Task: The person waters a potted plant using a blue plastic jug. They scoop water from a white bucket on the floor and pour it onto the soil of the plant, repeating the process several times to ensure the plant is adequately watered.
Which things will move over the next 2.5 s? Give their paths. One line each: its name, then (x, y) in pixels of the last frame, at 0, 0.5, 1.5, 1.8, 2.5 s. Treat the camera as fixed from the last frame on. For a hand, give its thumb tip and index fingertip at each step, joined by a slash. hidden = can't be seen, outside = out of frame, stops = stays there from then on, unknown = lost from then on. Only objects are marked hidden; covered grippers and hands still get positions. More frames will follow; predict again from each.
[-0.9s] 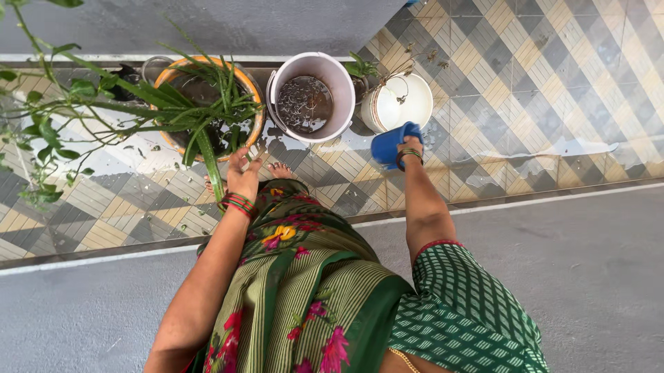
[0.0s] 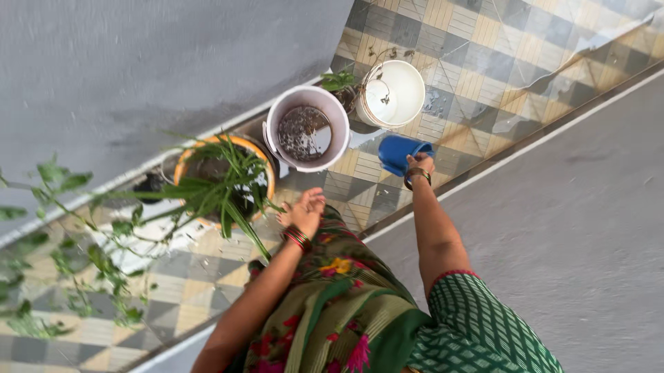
blue plastic jug: (403, 154) (393, 125) (388, 105) stops
left hand: (320, 202)/(319, 190) (351, 211)/(350, 205) (346, 181)/(347, 172) (307, 177)/(306, 173) (274, 207)/(258, 181)
right hand: (405, 150)/(415, 150) (400, 125)/(403, 123) (375, 151)/(376, 147) (339, 174)/(349, 170) (318, 211)/(326, 182)

